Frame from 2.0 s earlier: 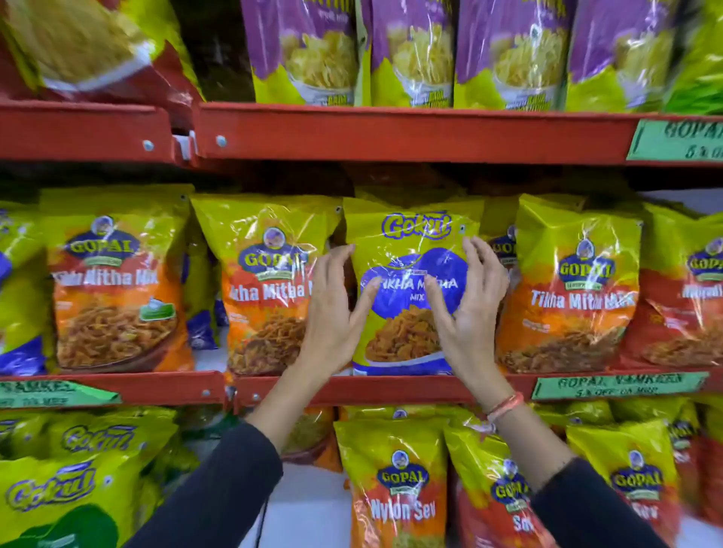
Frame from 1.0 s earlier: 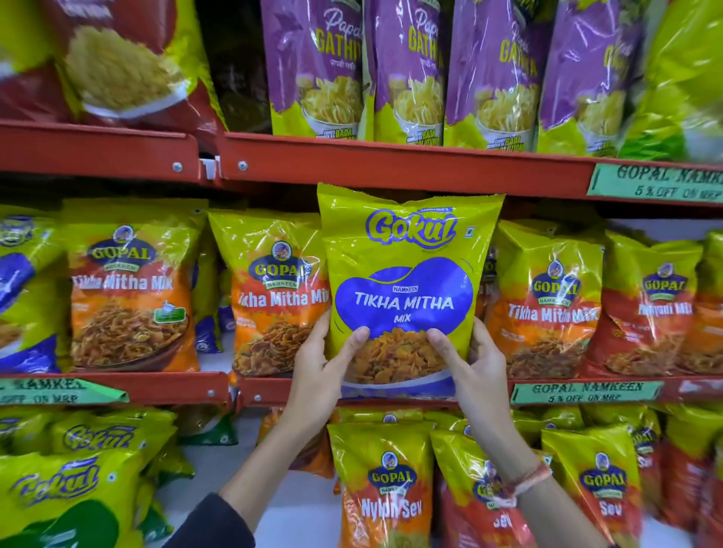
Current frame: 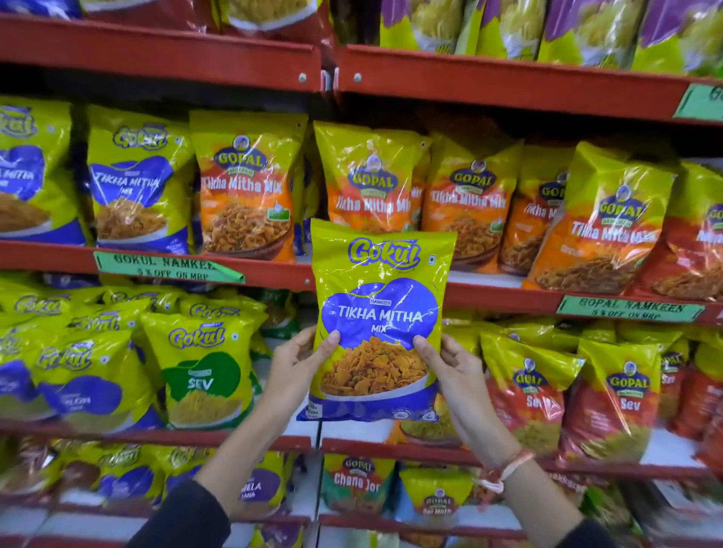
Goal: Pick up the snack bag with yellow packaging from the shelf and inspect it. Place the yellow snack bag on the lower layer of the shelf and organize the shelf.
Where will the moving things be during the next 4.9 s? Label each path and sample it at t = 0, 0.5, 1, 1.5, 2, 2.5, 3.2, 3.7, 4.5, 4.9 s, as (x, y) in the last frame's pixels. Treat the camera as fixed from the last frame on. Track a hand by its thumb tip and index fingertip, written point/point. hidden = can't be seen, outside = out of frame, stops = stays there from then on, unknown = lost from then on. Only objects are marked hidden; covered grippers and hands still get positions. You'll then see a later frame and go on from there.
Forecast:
yellow and blue Gokul Tikha Mitha Mix bag: (377, 322) (336, 407) (334, 408) (333, 401) (334, 385) stops
orange and yellow Gopal Tikha Mitha Mix bag: (246, 188) (246, 188) (246, 188) (246, 188) (246, 188) (244, 187) (274, 182) (407, 189) (477, 214) (480, 212)
left hand: (339, 337)/(344, 328) (299, 400)/(301, 416) (309, 385)/(303, 403) (303, 368)/(296, 375) (207, 221)/(204, 210) (226, 229)/(213, 204) (234, 220)/(236, 199) (373, 234)/(362, 209) (458, 244)/(439, 220) (431, 260)/(423, 247)
right hand: (416, 343)/(413, 331) (358, 403)/(358, 412) (350, 388)/(354, 410) (334, 358)/(345, 362) (267, 229)/(293, 207) (237, 226)/(279, 206) (282, 237)/(307, 215) (421, 245)/(433, 216) (493, 250)/(506, 226) (478, 261)/(497, 236)

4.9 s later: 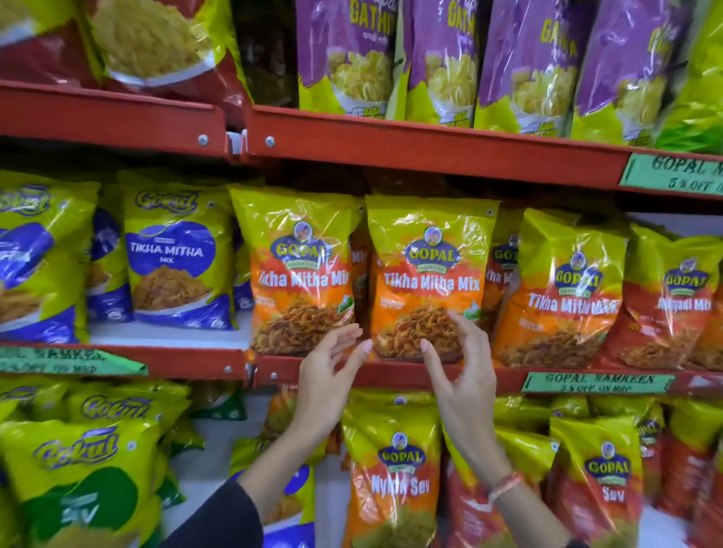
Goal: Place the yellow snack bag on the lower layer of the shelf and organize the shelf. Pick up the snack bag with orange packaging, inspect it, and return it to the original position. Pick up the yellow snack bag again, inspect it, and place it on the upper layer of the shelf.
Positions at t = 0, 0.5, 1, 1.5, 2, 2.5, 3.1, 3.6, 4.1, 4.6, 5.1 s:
yellow and blue Gokul Tikha Mitha Mix bag: (277, 499) (277, 499) (267, 511) (250, 530) (197, 521) (161, 394) (151, 251) (147, 267) (128, 273) (138, 266) (149, 261)
left hand: (371, 347)/(363, 328) (254, 484)/(257, 479) (243, 487)/(237, 517) (217, 504)/(215, 534) (126, 517)/(141, 535) (64, 394)/(104, 398) (87, 253)/(105, 252) (80, 244)/(89, 233) (33, 180)/(43, 188) (108, 292)/(72, 255) (122, 287)/(89, 247)
right hand: (426, 346)/(446, 316) (310, 500)/(317, 488) (284, 480)/(294, 494) (270, 508)/(277, 512) (225, 523)/(237, 498) (191, 406)/(217, 371) (174, 273)/(196, 254) (172, 253)/(202, 234) (198, 195)/(197, 194) (162, 281)/(191, 240) (165, 278)/(195, 235)

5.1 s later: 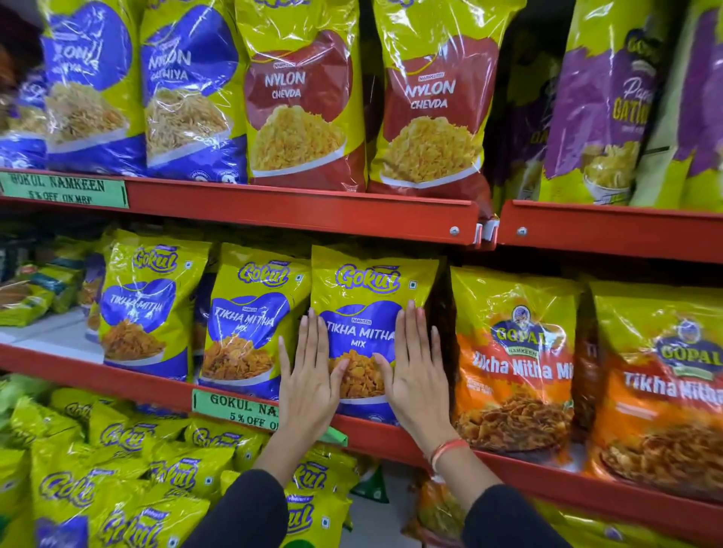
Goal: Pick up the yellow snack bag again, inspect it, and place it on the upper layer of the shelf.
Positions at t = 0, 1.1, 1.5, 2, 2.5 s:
yellow and blue Gokul Tikha Mitha Mix bag: (365, 333) (408, 340) stops
orange and yellow Gopal Tikha Mitha Mix bag: (662, 388) (664, 390) (679, 394) (721, 405) (666, 382)
left hand: (343, 356)/(318, 317) (591, 297)/(592, 275) (595, 289)/(590, 271) (636, 280)/(627, 276) (686, 413)/(664, 357)
right hand: (377, 351)/(405, 311) outside outside outside (704, 416)/outside

